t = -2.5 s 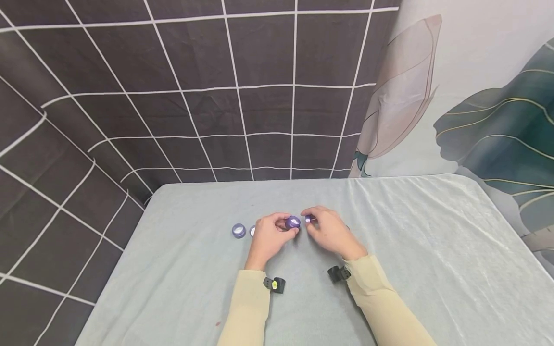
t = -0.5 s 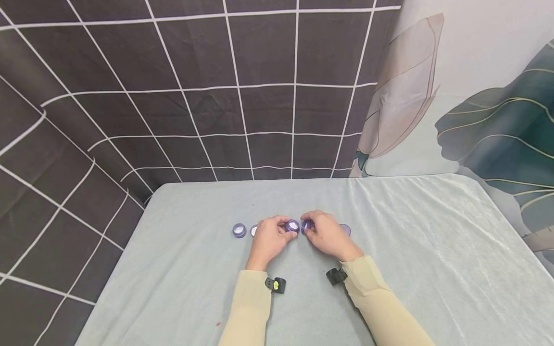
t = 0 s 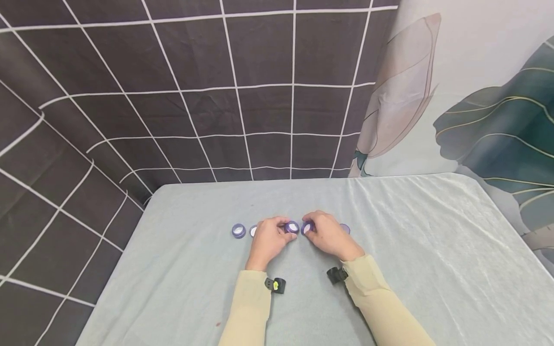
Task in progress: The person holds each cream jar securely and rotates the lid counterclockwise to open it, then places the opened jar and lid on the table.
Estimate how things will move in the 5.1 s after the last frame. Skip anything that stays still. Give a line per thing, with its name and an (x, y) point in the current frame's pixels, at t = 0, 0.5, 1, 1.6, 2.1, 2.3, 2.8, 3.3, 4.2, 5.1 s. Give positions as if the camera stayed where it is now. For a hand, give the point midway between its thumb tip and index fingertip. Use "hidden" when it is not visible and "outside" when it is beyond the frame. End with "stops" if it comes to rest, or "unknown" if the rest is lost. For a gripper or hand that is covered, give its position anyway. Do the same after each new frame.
left hand: (296, 230) (296, 232) (296, 231) (295, 231) (295, 232) (295, 232) (295, 232) (295, 232) (293, 219) (298, 217)
right hand: (309, 226) (311, 228) (311, 230) (309, 230) (309, 230) (309, 230) (308, 230) (308, 229) (307, 220) (326, 211)

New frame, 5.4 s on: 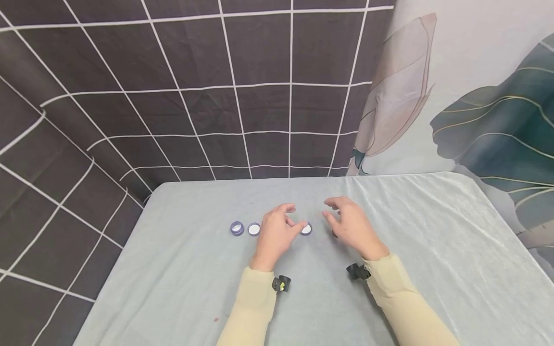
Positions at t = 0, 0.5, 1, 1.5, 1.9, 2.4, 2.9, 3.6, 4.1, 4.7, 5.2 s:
left hand: (304, 215) (319, 221) (327, 226) (334, 228) (337, 230) (340, 232) (342, 231) (341, 230) (342, 229) (340, 226) (339, 223)
right hand: (330, 208) (341, 210) (345, 215) (344, 219) (344, 221) (343, 222) (341, 222) (340, 222) (340, 221) (338, 218) (338, 216)

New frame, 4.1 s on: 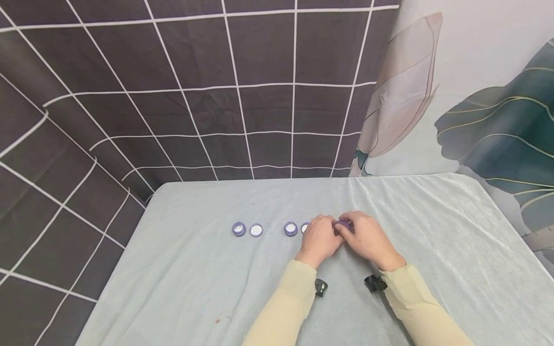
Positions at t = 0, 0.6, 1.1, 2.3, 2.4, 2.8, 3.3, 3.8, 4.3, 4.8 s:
left hand: (345, 230) (343, 227) (342, 224) (338, 220) stops
right hand: (343, 222) (341, 219) (340, 217) (338, 213) (338, 213) (336, 213) stops

